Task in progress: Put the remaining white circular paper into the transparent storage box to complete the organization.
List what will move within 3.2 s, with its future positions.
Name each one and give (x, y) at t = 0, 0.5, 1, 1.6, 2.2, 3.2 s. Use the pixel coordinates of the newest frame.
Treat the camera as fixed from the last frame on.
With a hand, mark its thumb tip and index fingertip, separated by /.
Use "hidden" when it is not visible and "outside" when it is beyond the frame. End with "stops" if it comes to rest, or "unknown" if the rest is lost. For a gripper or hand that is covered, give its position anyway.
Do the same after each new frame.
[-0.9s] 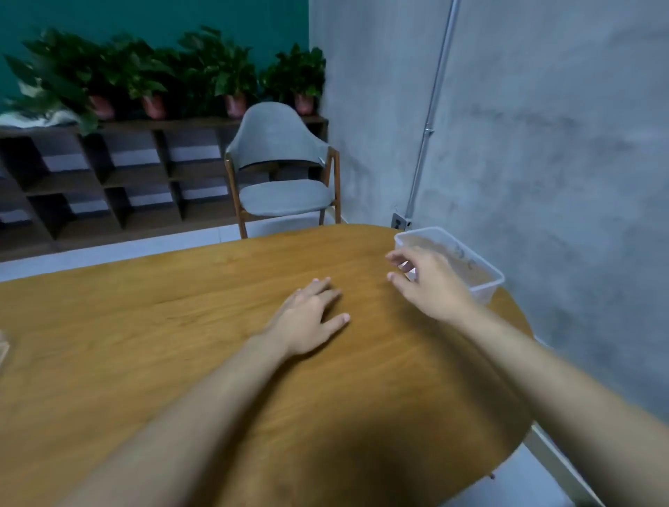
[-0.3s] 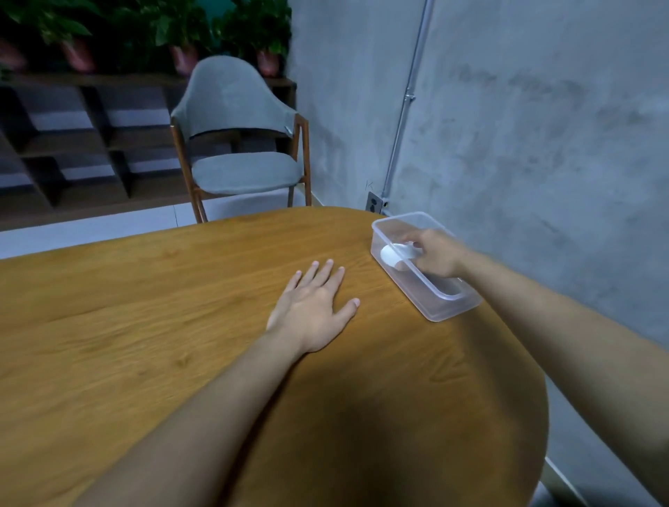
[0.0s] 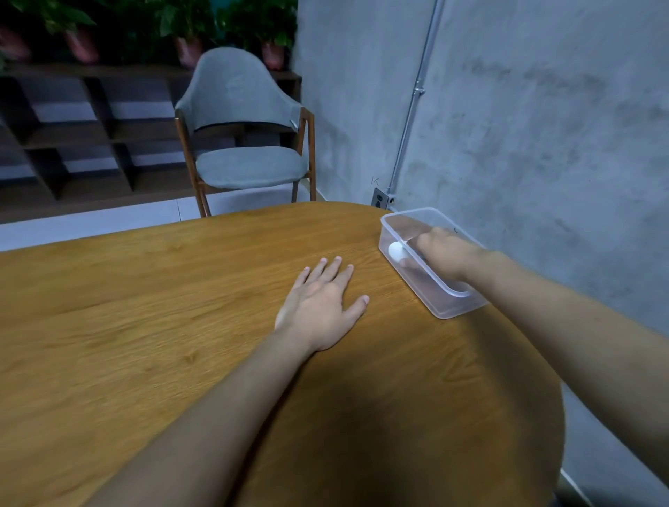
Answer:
white circular paper: (397, 251) (408, 238) (341, 246) outside outside outside
white circular paper: hidden hidden (353, 219) outside outside outside
left hand: (365, 291)/(350, 258) (350, 291)/(350, 278) (303, 275)/(302, 232) outside unknown
right hand: (398, 263)/(415, 267) (440, 242)/(420, 236) (392, 239)/(405, 252) outside outside outside

